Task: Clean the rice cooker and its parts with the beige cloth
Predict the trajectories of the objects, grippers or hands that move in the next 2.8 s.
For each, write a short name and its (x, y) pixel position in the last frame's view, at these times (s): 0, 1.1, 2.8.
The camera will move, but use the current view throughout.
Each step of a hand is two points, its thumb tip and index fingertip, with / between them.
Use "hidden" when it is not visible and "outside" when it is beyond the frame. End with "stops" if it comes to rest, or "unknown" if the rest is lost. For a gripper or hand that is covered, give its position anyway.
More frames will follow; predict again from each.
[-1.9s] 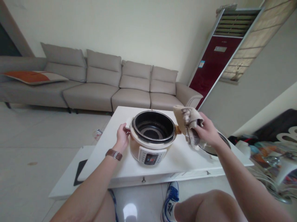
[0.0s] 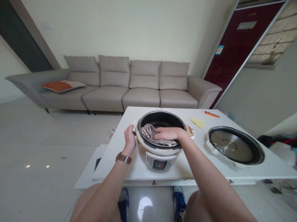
beige patterned cloth: (155, 136) (155, 137) (165, 123)
left hand: (134, 126)/(133, 130) (133, 125)/(133, 130) (135, 124)/(137, 124)
right hand: (154, 139)/(151, 140) (156, 136)/(152, 136) (169, 121)/(167, 120)

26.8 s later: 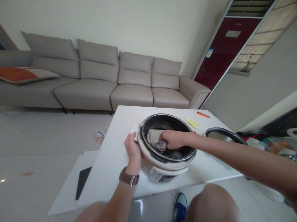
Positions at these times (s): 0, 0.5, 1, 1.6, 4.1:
beige patterned cloth: (156, 139) (168, 130) (170, 131) (172, 131) hidden
white rice cooker: hidden (168, 147) (169, 147) (169, 146) (161, 152)
right hand: (169, 145)/(164, 146) (177, 125)/(171, 126) unknown

